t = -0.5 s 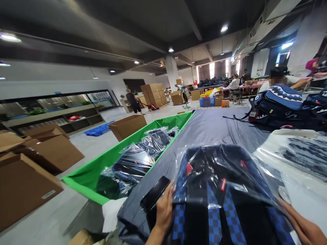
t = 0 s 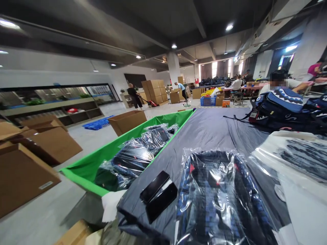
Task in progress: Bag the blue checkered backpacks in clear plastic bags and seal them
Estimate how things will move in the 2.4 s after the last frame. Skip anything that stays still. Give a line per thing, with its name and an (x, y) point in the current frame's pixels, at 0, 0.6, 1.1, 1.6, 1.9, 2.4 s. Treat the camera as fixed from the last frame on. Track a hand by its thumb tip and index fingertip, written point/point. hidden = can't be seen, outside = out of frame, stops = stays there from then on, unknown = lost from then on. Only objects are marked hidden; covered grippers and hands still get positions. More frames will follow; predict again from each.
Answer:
blue checkered backpack: (221, 194) (221, 193) (222, 175) stops

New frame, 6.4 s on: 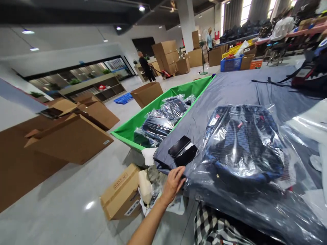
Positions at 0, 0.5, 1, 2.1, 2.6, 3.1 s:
clear plastic bag: (246, 165) (247, 167) (248, 160) hidden hidden (239, 156)
left hand: (183, 177)/(186, 172) (188, 179)/(191, 179) (219, 176)/(214, 162) unknown

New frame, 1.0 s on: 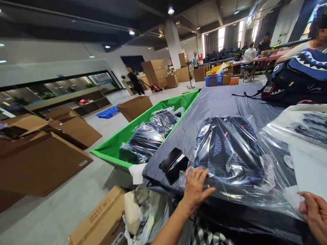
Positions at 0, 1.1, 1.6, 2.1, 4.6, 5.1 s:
clear plastic bag: (235, 165) hidden hidden (227, 162) hidden (233, 169)
strip of clear tape: hidden hidden outside (313, 217) hidden hidden
strip of clear tape: hidden hidden hidden hidden outside (318, 227)

